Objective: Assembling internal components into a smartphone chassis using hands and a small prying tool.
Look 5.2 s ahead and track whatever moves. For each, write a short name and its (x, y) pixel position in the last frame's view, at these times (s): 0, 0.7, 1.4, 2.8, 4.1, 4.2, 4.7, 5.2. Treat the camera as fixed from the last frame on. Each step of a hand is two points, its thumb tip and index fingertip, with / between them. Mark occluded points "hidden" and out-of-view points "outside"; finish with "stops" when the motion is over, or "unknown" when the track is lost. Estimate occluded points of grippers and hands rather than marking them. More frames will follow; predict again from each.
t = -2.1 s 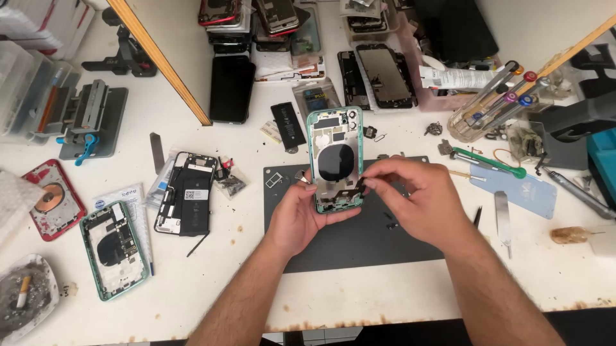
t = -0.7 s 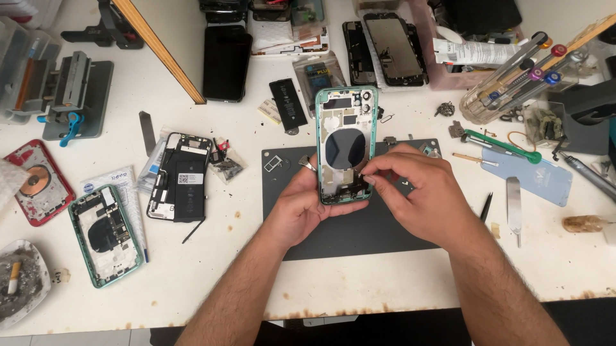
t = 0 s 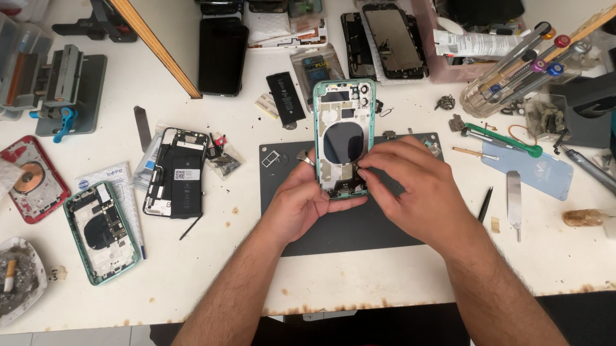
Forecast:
mint green phone chassis: (345, 140) (344, 140) (340, 137) (339, 136) (337, 135) stops
charging port flex cable: (349, 184) (350, 183) (346, 181) (339, 182) (331, 187) stops
left hand: (324, 198)/(342, 141) (324, 195)/(340, 141) (324, 191)/(344, 147) (326, 189)/(341, 142) (323, 183)/(338, 150) (323, 183)/(338, 154) (321, 186)/(336, 155) (321, 183)/(337, 149)
right hand: (364, 169)/(359, 164) (367, 165)/(359, 161) (409, 203)/(403, 192) (356, 190)/(350, 175) (349, 189)/(342, 194) (350, 190)/(343, 192) (350, 189)/(346, 193) (343, 190)/(340, 190)

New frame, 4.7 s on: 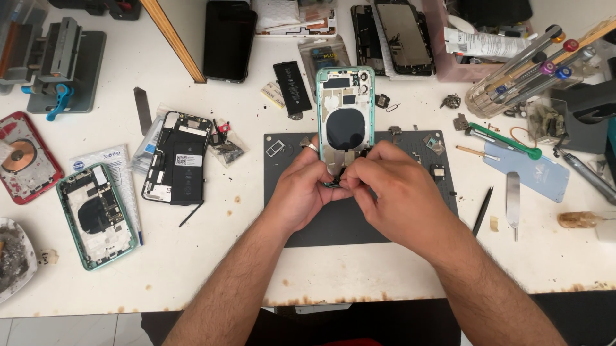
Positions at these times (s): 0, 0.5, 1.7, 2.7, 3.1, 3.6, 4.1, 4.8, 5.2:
mint green phone chassis: (346, 126) (343, 124) (351, 127) (271, 95) (317, 108) (345, 124) (351, 129) stops
charging port flex cable: (342, 177) (340, 174) (353, 173) (345, 199) stops
small black plastic bracket: (364, 224) (364, 224) (364, 224) (364, 224) (362, 224) (372, 203) (366, 169) (381, 171) (377, 164)
left hand: (329, 178)/(344, 148) (329, 174)/(346, 141) (331, 171)/(352, 136) (283, 145)/(273, 94) (315, 159)/(320, 110) (330, 170)/(347, 129) stops
right hand: (359, 181)/(355, 185) (353, 183)/(350, 182) (371, 161)/(371, 133) (364, 185)/(355, 178) (373, 224)/(364, 217) (377, 209)/(367, 202) (372, 174)/(361, 152) (394, 180)/(381, 168) (381, 175)/(387, 166)

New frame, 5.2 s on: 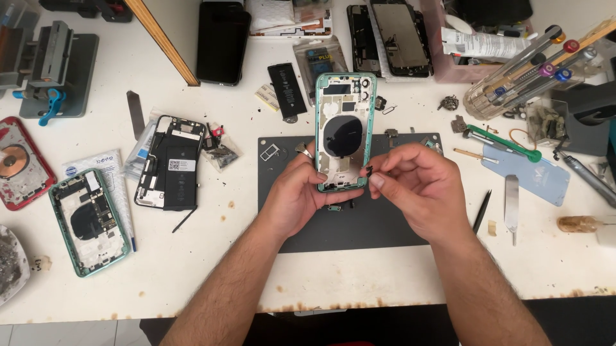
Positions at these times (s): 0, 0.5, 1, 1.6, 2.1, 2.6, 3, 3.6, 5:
small black plastic bracket: (370, 171) (368, 167) (377, 160) (338, 181) (331, 183) (339, 178) (333, 180) hidden hidden
left hand: (323, 178)/(343, 136) (322, 178)/(342, 136) (322, 178)/(342, 136) (324, 176)/(340, 150) (323, 175)/(335, 161) (322, 175)/(338, 142) (324, 175)/(340, 148) (326, 173)/(331, 164) (328, 184)/(337, 135)
right hand: (375, 181)/(382, 172) (373, 180)/(374, 166) (388, 167)/(379, 155) (349, 186)/(343, 176) (345, 188)/(333, 181) (352, 184)/(347, 174) (344, 186)/(337, 177) (339, 184)/(331, 184) (351, 191)/(335, 185)

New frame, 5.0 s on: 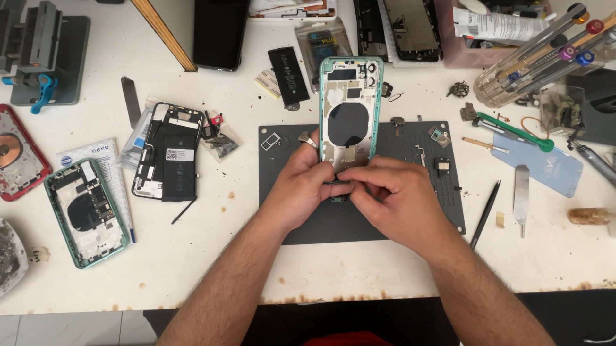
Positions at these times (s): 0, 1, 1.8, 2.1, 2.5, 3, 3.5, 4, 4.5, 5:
mint green phone chassis: (349, 119) (349, 117) (358, 121) (361, 120) (363, 120) (352, 116) (302, 91) (312, 98) (342, 112) (344, 113)
charging port flex cable: (339, 199) (339, 199) (339, 199) (339, 199) (339, 199) (339, 199) (341, 193) (357, 203) (344, 162) (345, 162)
left hand: (331, 175)/(341, 124) (330, 174)/(342, 126) (331, 182)/(350, 137) (334, 184)/(355, 133) (334, 184)/(355, 135) (332, 168)/(353, 126) (295, 144)/(313, 111) (298, 144)/(320, 110) (317, 163)/(342, 127) (318, 179)/(343, 126)
right hand: (356, 183)/(339, 177) (355, 183)/(341, 177) (358, 188)/(342, 185) (362, 188)/(343, 183) (363, 187)/(342, 181) (374, 186)/(359, 185) (352, 186)/(357, 160) (379, 187)/(370, 180) (370, 147)/(366, 142) (369, 148)/(364, 143)

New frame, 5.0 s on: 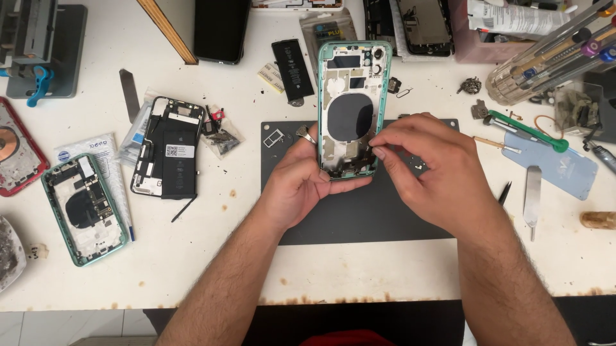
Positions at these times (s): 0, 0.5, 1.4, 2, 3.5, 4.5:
mint green phone chassis: (352, 111) (353, 111) (326, 99) (342, 106) (335, 102) (346, 109)
charging port flex cable: (353, 163) (355, 165) (358, 230) stops
left hand: (324, 179)/(351, 123) (327, 182)/(352, 122) (311, 141)/(329, 105) (314, 148)/(315, 159) (337, 164)/(343, 115) (334, 172)/(352, 134)
right hand: (378, 148)/(373, 143) (379, 148)/(373, 141) (379, 196)/(372, 186) (342, 171)/(327, 165) (344, 205)/(340, 203) (350, 188)/(341, 183)

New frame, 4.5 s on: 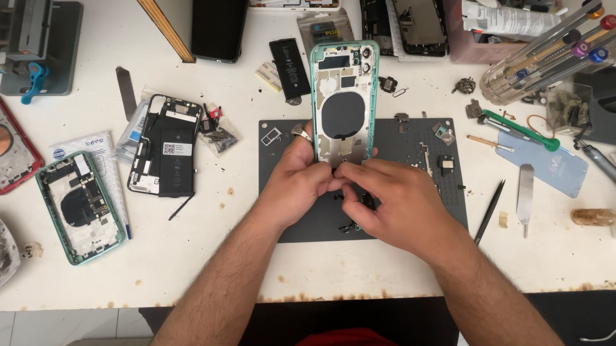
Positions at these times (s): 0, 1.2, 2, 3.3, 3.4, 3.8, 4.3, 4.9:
mint green phone chassis: (344, 108) (329, 99) (340, 103) (269, 75) (269, 75) (284, 82) (313, 97) (325, 111)
small black plastic bracket: (338, 197) (338, 197) (338, 197) (338, 199) (336, 200) (368, 205) (409, 210) (411, 211)
left hand: (332, 170)/(350, 133) (322, 171)/(334, 112) (325, 167)/(342, 122) (287, 151)/(260, 78) (287, 153)/(261, 80) (295, 158)/(276, 83) (312, 167)/(308, 93) (321, 176)/(327, 107)
right hand: (348, 186)/(340, 181) (378, 190)/(368, 186) (343, 177)/(341, 169) (344, 205)/(343, 196) (344, 206)/(341, 203) (396, 189)/(393, 186) (420, 213)/(414, 207) (374, 201)/(368, 192)

